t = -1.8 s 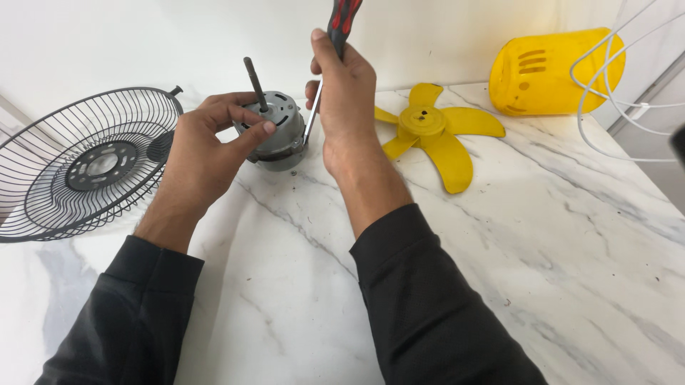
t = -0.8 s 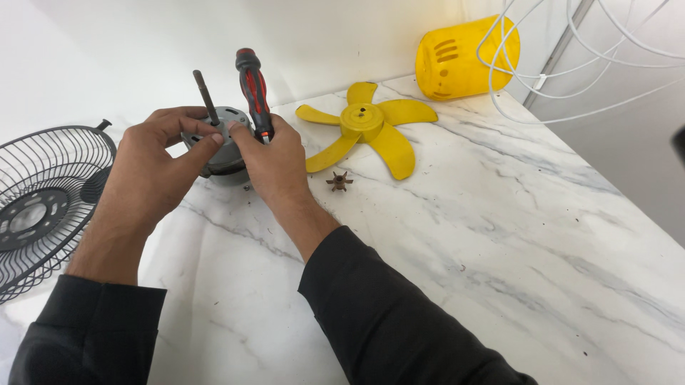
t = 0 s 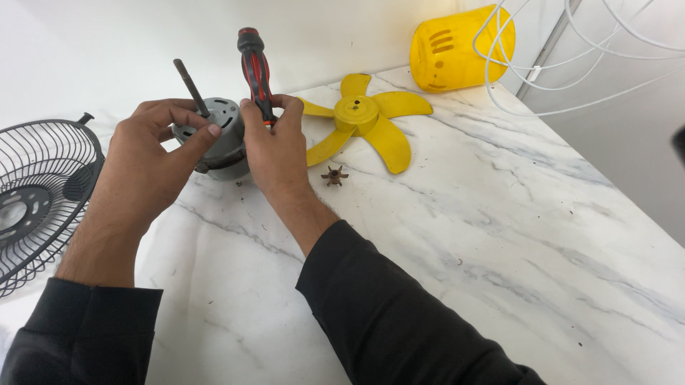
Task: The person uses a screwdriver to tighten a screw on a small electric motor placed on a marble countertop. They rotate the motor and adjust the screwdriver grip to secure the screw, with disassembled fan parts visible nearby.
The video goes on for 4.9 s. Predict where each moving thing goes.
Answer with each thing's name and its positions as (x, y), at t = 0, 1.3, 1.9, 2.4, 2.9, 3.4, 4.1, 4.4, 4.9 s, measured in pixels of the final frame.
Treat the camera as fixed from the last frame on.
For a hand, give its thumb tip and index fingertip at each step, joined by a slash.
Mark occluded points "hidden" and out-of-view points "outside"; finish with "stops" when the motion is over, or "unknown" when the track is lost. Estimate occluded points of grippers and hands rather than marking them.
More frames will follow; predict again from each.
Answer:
red and black screwdriver: (260, 91) (236, 26) (230, 32) (214, 33) (219, 19) (211, 25) (202, 25) (200, 26) (191, 27)
left hand: (214, 131)/(206, 134) (216, 146)/(215, 135) (213, 145)/(215, 135) (211, 144)/(204, 140) (239, 144)/(221, 128) (238, 141)/(223, 129) (238, 141)/(227, 132) stops
right hand: (244, 104)/(268, 104) (220, 27)/(233, 32) (206, 28)/(226, 33) (181, 33)/(211, 36) (189, 25)/(214, 25) (187, 34)/(205, 28) (179, 39)/(197, 26) (181, 44)/(197, 30) (176, 42)/(186, 18)

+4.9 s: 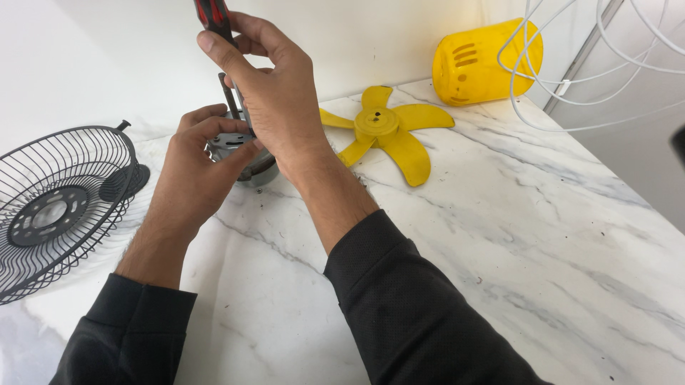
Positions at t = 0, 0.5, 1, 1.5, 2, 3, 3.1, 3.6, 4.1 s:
red and black screwdriver: (221, 32) (231, 40) (216, 38) (210, 28) (218, 35) (221, 31) (228, 29) (289, 82) (275, 124)
left hand: (258, 147)/(251, 136) (253, 142)/(249, 134) (253, 141)/(244, 141) (250, 135)/(240, 126) (251, 137)/(237, 134) (241, 149)/(239, 144) (238, 150)/(238, 146) (232, 141)/(229, 141) (234, 145)/(229, 143)
right hand: (206, 47)/(216, 23) (206, 51)/(232, 28) (198, 52)/(229, 33) (198, 44)/(204, 28) (198, 54)/(216, 33) (207, 48)/(217, 27) (213, 44)/(222, 29) (284, 95)/(289, 108) (292, 136)/(297, 133)

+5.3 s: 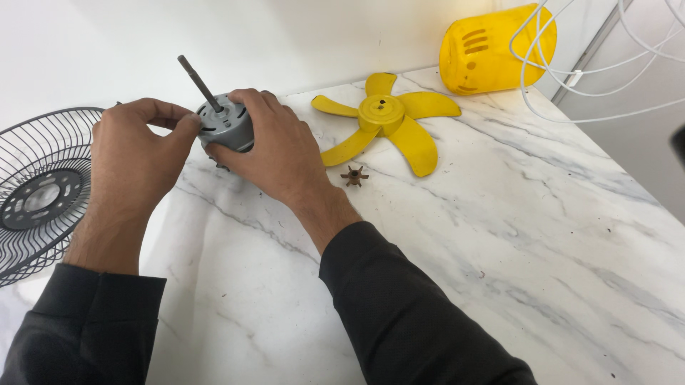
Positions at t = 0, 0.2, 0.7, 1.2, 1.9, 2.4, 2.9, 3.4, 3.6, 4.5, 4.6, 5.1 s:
left hand: (191, 124)/(185, 128) (189, 124)/(180, 132) (192, 120)/(185, 125) (191, 116)/(179, 125) (189, 110)/(186, 109) (192, 109)/(184, 112) (188, 111)/(177, 114) (189, 113)/(191, 107) (185, 113)/(184, 108) (189, 109)/(182, 107) (190, 109)/(176, 115) (191, 110)/(184, 105)
right hand: (207, 154)/(234, 96) (208, 160)/(238, 104) (209, 163)/(234, 109) (210, 160)/(231, 108) (210, 156)/(231, 109) (213, 155)/(229, 110) (211, 152)/(231, 108) (208, 154)/(234, 108) (209, 154)/(230, 110) (205, 152)/(227, 115) (207, 154)/(227, 115) (199, 161)/(230, 83)

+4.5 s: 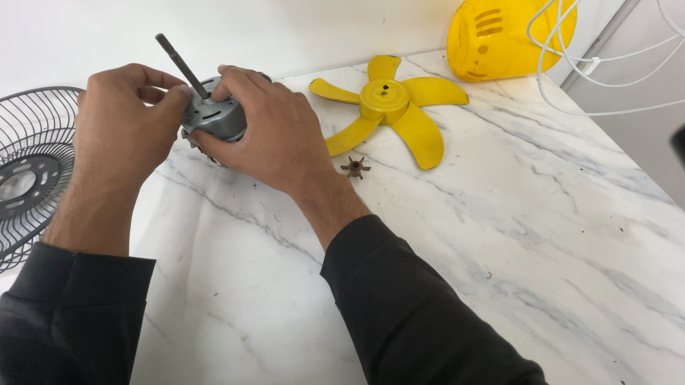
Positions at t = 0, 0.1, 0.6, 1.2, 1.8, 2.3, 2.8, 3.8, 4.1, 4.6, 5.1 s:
right hand: (195, 141)/(219, 101) (197, 143)/(219, 101) (189, 151)/(221, 67) (189, 151)/(225, 78) (189, 148)/(230, 79) (190, 148)/(229, 79) (193, 149)/(231, 79) (191, 150)/(226, 72) (187, 151)/(232, 77) (193, 151)/(231, 82) (188, 153)/(234, 78)

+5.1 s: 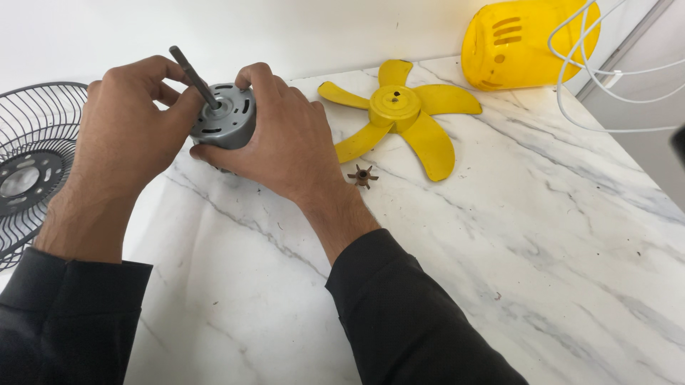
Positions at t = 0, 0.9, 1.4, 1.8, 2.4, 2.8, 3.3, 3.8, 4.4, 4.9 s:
red and black screwdriver: hidden hidden hidden hidden hidden hidden (271, 86) (275, 102) (281, 77) (274, 52)
left hand: (186, 99)/(178, 87) (184, 100)/(175, 80) (187, 102)/(175, 82) (186, 100)/(174, 76) (188, 101)/(181, 84) (187, 101)/(174, 77) (188, 93)/(186, 78) (186, 100)/(187, 93) (181, 101)/(184, 93) (183, 103)/(189, 104)
right hand: (194, 159)/(244, 83) (196, 158)/(247, 86) (193, 162)/(240, 87) (187, 158)/(241, 76) (191, 159)/(243, 91) (188, 155)/(238, 72) (267, 85)/(273, 50) (277, 128)/(287, 104) (283, 79)/(297, 68) (283, 58)/(279, 41)

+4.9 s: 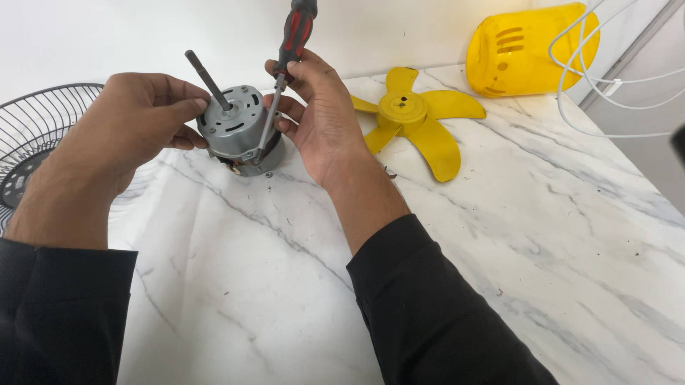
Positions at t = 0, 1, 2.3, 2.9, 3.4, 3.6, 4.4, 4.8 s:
red and black screwdriver: (287, 59) (323, 43) (299, 37) (297, 38) (300, 42) (297, 46) (319, 61) (312, 64)
left hand: (197, 106)/(202, 107) (209, 105)/(214, 101) (211, 105)/(204, 104) (216, 107)/(213, 97) (213, 100)/(207, 106) (213, 99)/(205, 101) (217, 96)/(212, 97) (216, 99)/(212, 89)
right hand: (295, 65)/(291, 49) (321, 48)/(340, 36) (297, 49)/(320, 31) (294, 53)/(318, 34) (296, 55)/(321, 36) (291, 58)/(316, 37) (316, 48)/(331, 29) (312, 51)/(324, 32)

